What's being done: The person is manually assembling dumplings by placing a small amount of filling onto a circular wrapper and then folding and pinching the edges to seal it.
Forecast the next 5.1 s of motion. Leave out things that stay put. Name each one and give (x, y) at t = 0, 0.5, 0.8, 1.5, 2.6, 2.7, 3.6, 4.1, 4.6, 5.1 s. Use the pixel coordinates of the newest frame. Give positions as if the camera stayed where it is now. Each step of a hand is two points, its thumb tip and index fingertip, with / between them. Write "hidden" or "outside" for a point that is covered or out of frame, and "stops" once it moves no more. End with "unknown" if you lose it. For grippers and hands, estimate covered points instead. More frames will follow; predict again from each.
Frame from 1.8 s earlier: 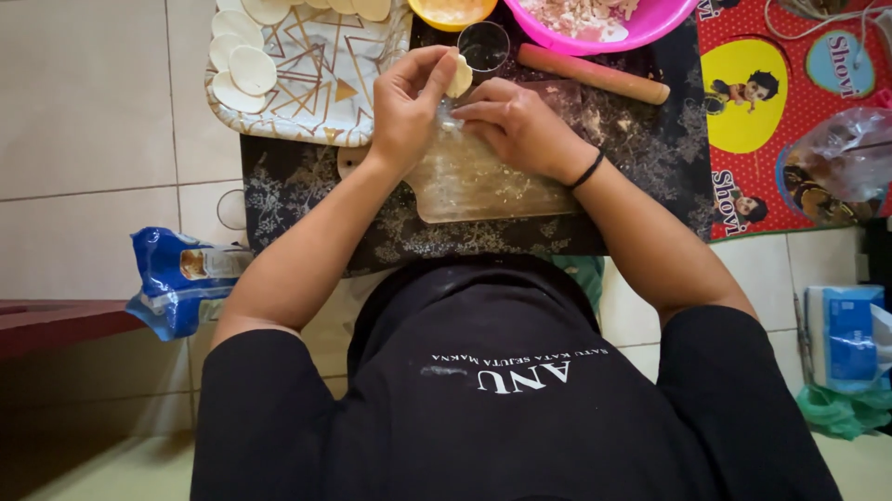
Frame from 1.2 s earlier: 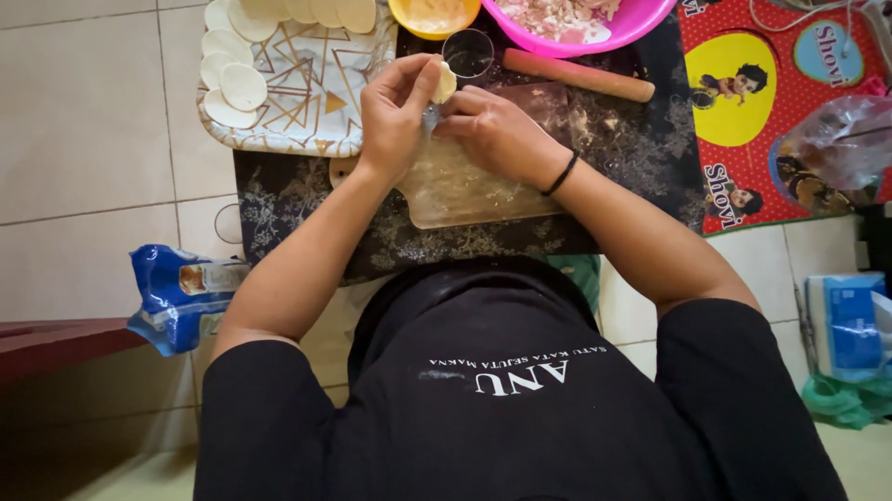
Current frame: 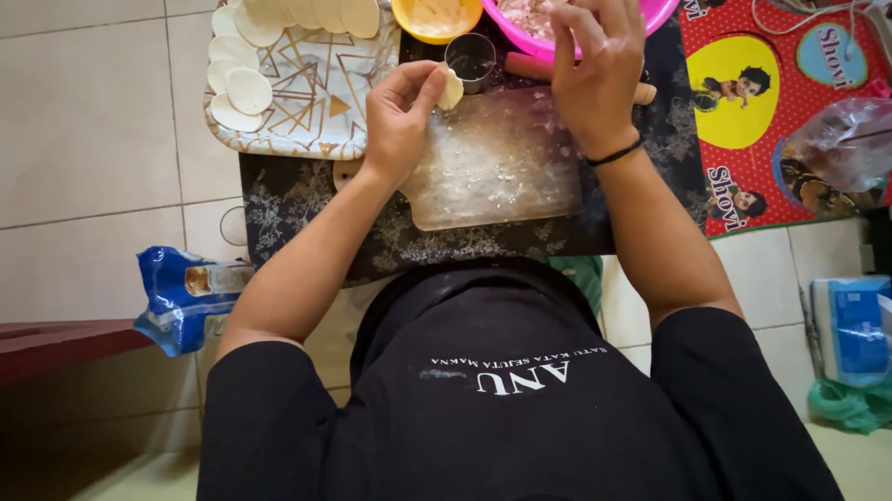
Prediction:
round dumpling wrapper: (449, 88) (458, 94) (462, 93) (464, 92) (465, 91) (466, 89) (463, 104) (463, 95) (461, 108) (462, 109)
left hand: (444, 80)/(448, 69) (454, 92)/(453, 80) (455, 93)/(457, 70) (459, 96)/(457, 82) (455, 97)/(456, 82) (458, 98)/(457, 82) (458, 103)/(461, 92) (460, 104)/(457, 69) (464, 103)/(464, 93) (463, 106)/(465, 95)
right hand: (552, 24)/(552, 17) (460, 117)/(464, 111) (463, 107)/(460, 106) (463, 103)/(463, 108) (464, 111)/(461, 98) (463, 106)/(460, 88) (465, 115)/(465, 56) (466, 107)/(469, 80) (465, 107)/(468, 105) (472, 104)/(471, 96)

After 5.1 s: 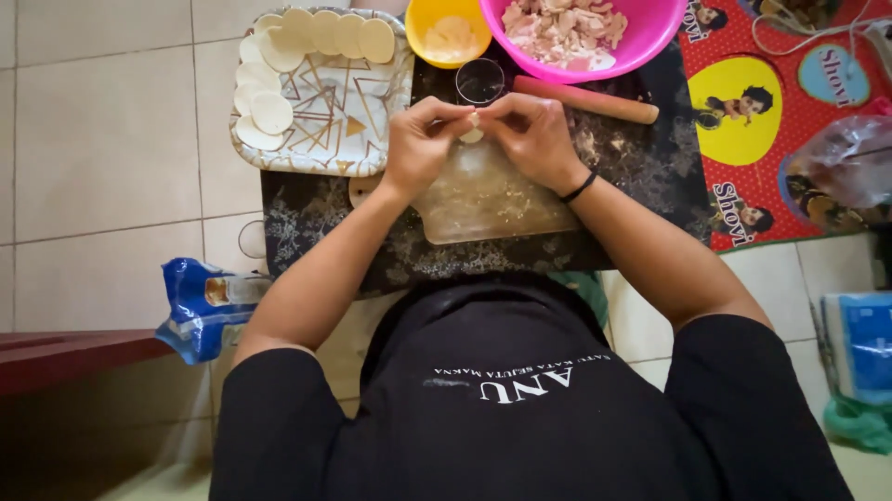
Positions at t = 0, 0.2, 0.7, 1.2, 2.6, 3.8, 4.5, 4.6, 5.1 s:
round dumpling wrapper: (471, 128) (470, 127) (470, 120) (469, 122) (475, 125) (476, 113) stops
left hand: (471, 125)/(473, 115) (471, 119)/(472, 112) (473, 125)/(468, 104) (469, 118)/(467, 105) (473, 126)/(468, 119) (472, 124)/(469, 95) (464, 110)/(464, 103) stops
right hand: (481, 123)/(479, 116) (481, 122)/(478, 110) (479, 128)/(475, 117) (465, 132)/(472, 81) (470, 132)/(470, 85) (470, 128)/(490, 62) (469, 141)/(475, 76) (472, 135)/(474, 83) (479, 118)/(477, 105)

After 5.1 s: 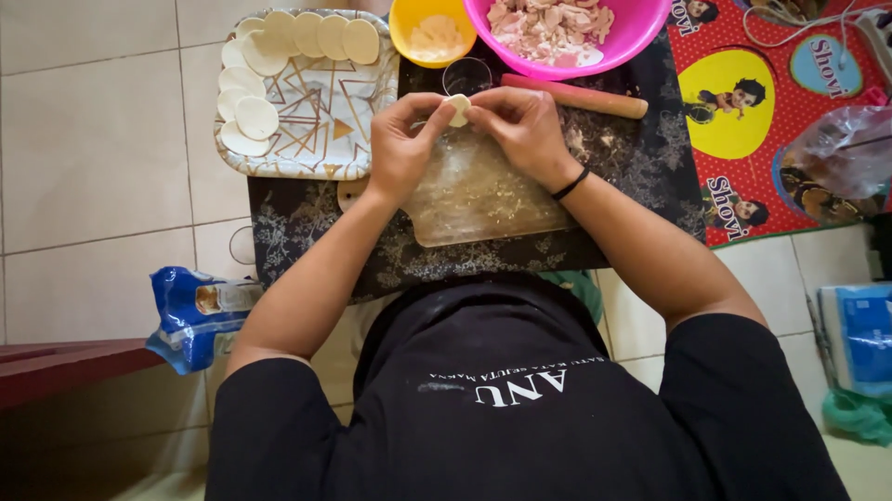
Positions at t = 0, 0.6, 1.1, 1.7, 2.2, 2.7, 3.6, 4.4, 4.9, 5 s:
right hand: (467, 116)/(465, 103) (467, 115)/(463, 105) (467, 117)/(463, 114) (460, 129)/(458, 101) (459, 130)/(460, 123) (461, 138)/(456, 118) (456, 136)/(456, 128) (458, 133)/(457, 130) (459, 128)/(458, 121) (453, 138)/(457, 124)

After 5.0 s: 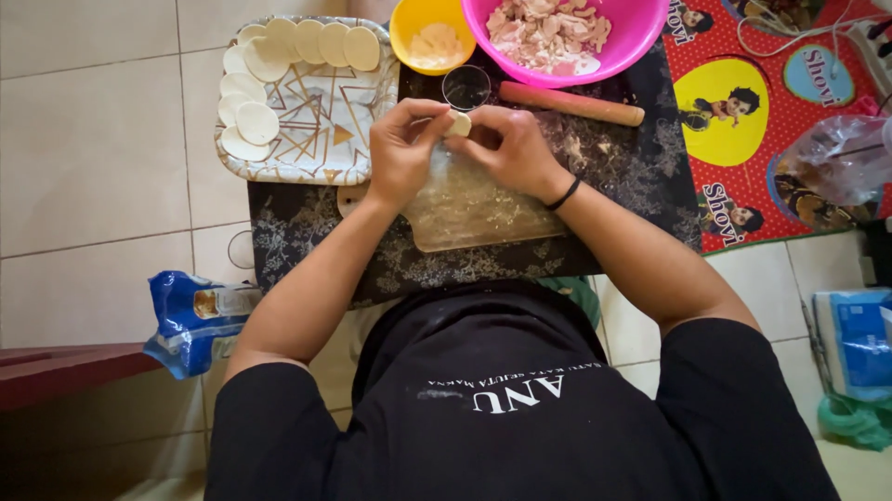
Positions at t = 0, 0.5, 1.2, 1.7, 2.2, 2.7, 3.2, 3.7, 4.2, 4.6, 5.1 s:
right hand: (451, 142)/(455, 129) (459, 136)/(465, 135) (468, 122)/(462, 114) (461, 131)/(459, 113) (462, 131)/(460, 128) (460, 136)/(462, 126) (462, 129)/(461, 122) (459, 138)/(460, 123) (454, 136)/(460, 137) (456, 138)/(457, 134) (461, 132)/(462, 131)

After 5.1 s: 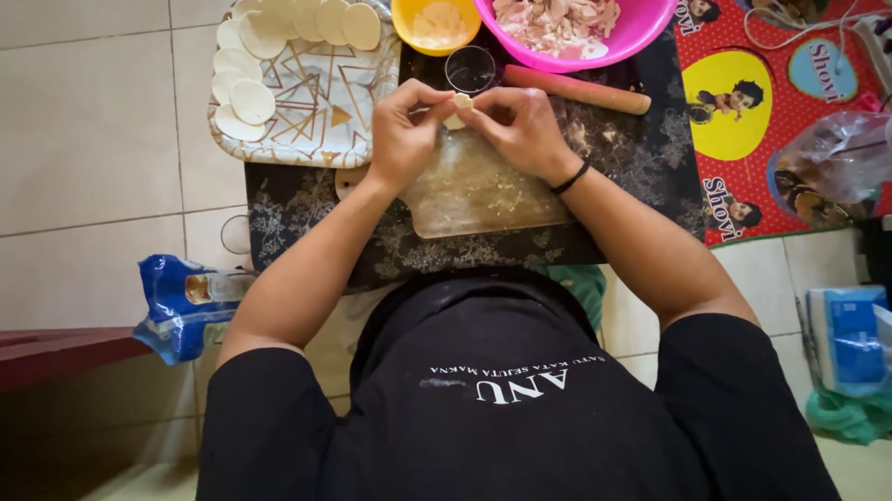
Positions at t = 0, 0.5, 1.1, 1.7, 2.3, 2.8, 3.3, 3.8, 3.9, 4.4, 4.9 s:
left hand: (454, 108)/(453, 103) (464, 111)/(467, 93) (463, 107)/(462, 93) (459, 103)/(455, 77) (458, 102)/(458, 84) (462, 113)/(460, 100) (459, 110)/(455, 94) (457, 106)/(455, 80) (460, 109)/(458, 88) (450, 98)/(447, 87) (448, 104)/(447, 93)
right hand: (461, 116)/(462, 116) (457, 118)/(459, 118) (456, 115)/(457, 117) (469, 104)/(465, 96) (461, 112)/(460, 102) (457, 125)/(457, 119) (457, 123)/(454, 112) (461, 117)/(462, 120) (459, 118)/(459, 119) (454, 121)/(456, 118) (455, 126)/(458, 126)

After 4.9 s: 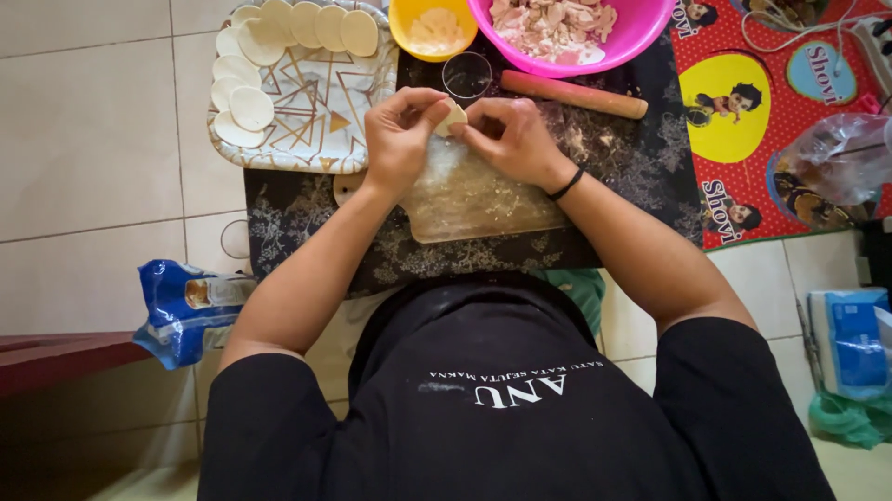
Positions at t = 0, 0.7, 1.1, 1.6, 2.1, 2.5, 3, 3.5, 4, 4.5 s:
left hand: (448, 110)/(446, 99) (461, 122)/(461, 117) (456, 114)/(452, 92) (451, 111)/(449, 100) (455, 115)/(457, 91) (450, 107)/(449, 95) (455, 112)/(455, 93) (452, 110)/(453, 84) (458, 107)/(458, 97) (460, 108)/(461, 94)

